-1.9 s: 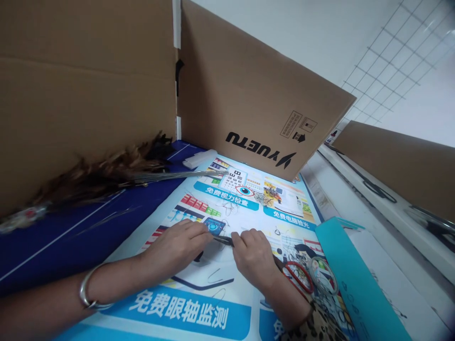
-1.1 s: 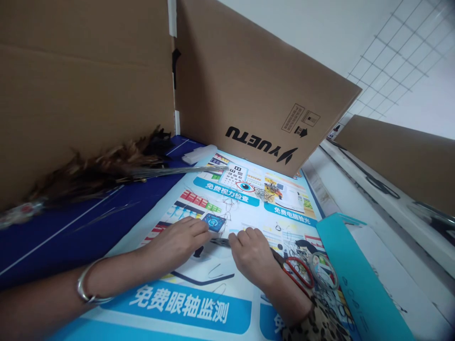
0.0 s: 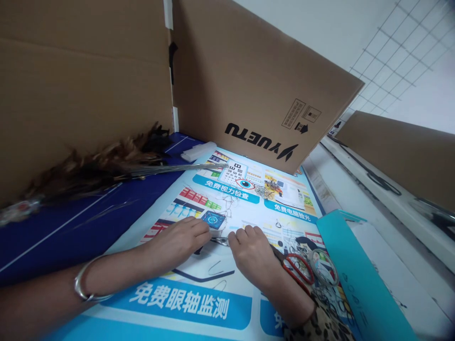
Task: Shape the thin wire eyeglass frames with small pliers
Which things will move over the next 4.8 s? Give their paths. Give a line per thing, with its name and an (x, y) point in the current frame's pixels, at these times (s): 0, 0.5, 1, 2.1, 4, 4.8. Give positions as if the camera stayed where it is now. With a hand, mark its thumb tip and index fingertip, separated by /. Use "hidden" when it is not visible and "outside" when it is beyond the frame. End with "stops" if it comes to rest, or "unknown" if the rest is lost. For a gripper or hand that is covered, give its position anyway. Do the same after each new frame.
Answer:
small pliers with yellow handles: (226, 242) (225, 242) (228, 241) (231, 239) (228, 242) (248, 229)
thin wire eyeglass frame: (214, 240) (214, 240) hidden (210, 230) hidden (210, 233)
right hand: (235, 243)/(233, 241) (236, 246)/(234, 246) (236, 244)/(234, 245) (231, 244)/(233, 243) (234, 247)/(235, 246) (241, 232)/(241, 240)

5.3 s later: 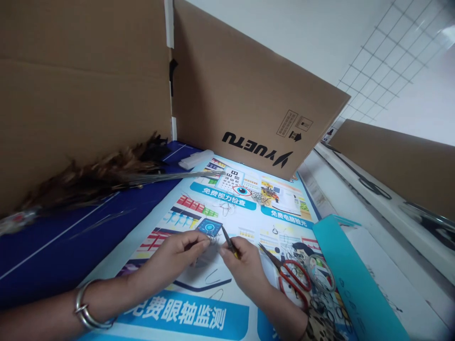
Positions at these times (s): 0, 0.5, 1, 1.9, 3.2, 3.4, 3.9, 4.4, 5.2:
small pliers with yellow handles: (230, 244) (229, 245) (230, 241) (227, 245) (227, 238) (228, 233) (238, 232) (241, 229) (233, 239)
thin wire eyeglass frame: (213, 242) (215, 253) (216, 253) (213, 256) (204, 251) (205, 249) (214, 248) (212, 243) (215, 246)
left hand: (209, 241)/(202, 256) (215, 253)/(204, 269) (214, 255)/(208, 270) (217, 254)/(212, 261) (210, 234)/(218, 228) (208, 233)/(218, 240) (208, 238)/(213, 242) (208, 237)/(208, 243) (206, 248)/(204, 256)
right hand: (225, 250)/(223, 253) (221, 251)/(219, 254) (220, 250)/(221, 256) (217, 252)/(218, 256) (218, 253)/(223, 255) (220, 249)/(222, 248) (230, 242)/(233, 242) (231, 238)/(233, 238) (226, 246)/(223, 244)

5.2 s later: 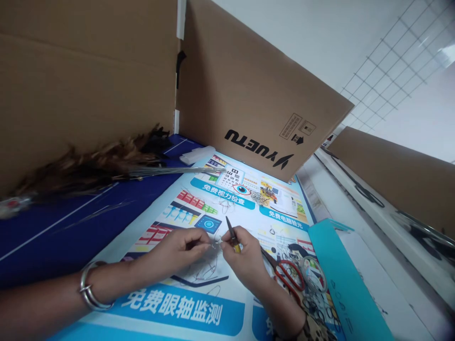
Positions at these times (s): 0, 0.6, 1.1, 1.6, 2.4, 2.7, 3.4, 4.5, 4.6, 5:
small pliers with yellow handles: (233, 237) (229, 239) (232, 236) (233, 236) (228, 241) (219, 250) (236, 234) (233, 238) (234, 237) (235, 243)
thin wire eyeglass frame: (215, 243) (214, 246) (214, 246) (215, 247) (212, 248) (208, 253) (215, 248) (213, 247) stops
right hand: (226, 243)/(223, 242) (224, 246)/(219, 244) (221, 248)/(222, 244) (223, 248)/(223, 243) (222, 250)/(217, 248) (218, 256)/(213, 254) (224, 243)/(227, 238) (218, 247)/(220, 241) (221, 244)/(221, 239) (232, 248)/(231, 246)

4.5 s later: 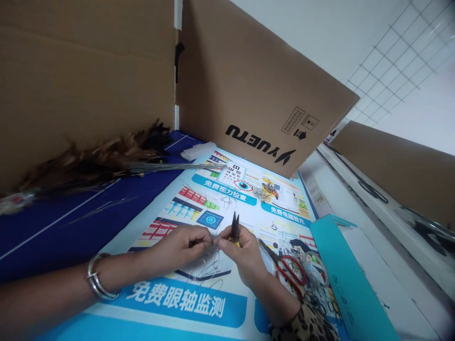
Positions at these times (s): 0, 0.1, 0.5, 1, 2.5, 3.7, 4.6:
small pliers with yellow handles: (235, 233) (236, 232) (237, 239) (229, 247) (229, 252) (228, 253) (230, 258)
left hand: (204, 244)/(205, 253) (205, 242)/(207, 250) (207, 239)/(211, 244) (207, 243)/(210, 251) stops
right hand: (221, 242)/(223, 236) (223, 239)/(223, 235) (234, 243)/(233, 241) (235, 251)/(229, 246) (229, 256)/(225, 250) (232, 257)/(228, 249) (228, 264)/(238, 274)

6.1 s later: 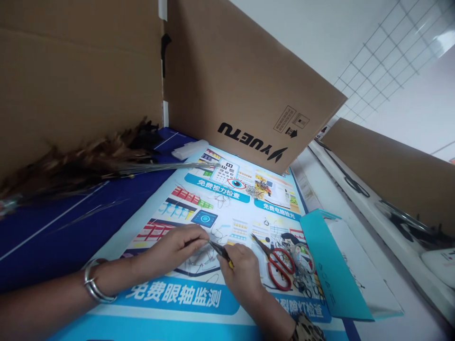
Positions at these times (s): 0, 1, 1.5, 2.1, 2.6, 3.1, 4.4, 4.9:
small pliers with yellow handles: (223, 253) (222, 255) (222, 254) (221, 253) (234, 246) (225, 256) stops
thin wire eyeglass frame: (208, 245) (209, 248) (209, 248) (209, 248) (213, 244) (213, 250) stops
left hand: (207, 240)/(208, 245) (202, 245)/(208, 245) (204, 245)/(209, 246) (203, 245)/(208, 245) (205, 243)/(209, 246) (206, 250)/(207, 257) (218, 250)/(214, 264) (216, 252)/(203, 262)
right hand: (223, 256)/(223, 251) (224, 260)/(223, 254) (224, 259)/(224, 252) (222, 258)/(223, 250) (231, 249)/(232, 242) (226, 258)/(223, 251) stops

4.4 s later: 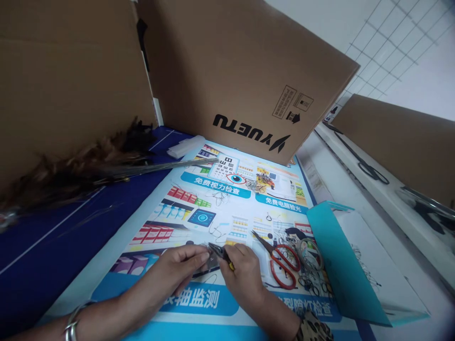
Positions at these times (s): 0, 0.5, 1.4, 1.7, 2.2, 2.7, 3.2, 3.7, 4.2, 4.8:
left hand: (211, 252)/(208, 266) (210, 254)/(196, 265) (209, 257)/(196, 267) (204, 259)/(195, 268) (206, 258)/(196, 268) (208, 257)/(194, 269) (206, 260)/(194, 272) (204, 259)/(194, 271) (204, 259)/(198, 271) (204, 256)/(198, 269)
right hand: (222, 257)/(222, 252) (220, 259)/(220, 253) (222, 261)/(220, 251) (219, 263)/(221, 263) (220, 261)/(221, 257) (224, 259)/(222, 248) (230, 257)/(223, 248) (222, 263)/(221, 257) (215, 266)/(221, 272) (218, 262)/(220, 254)

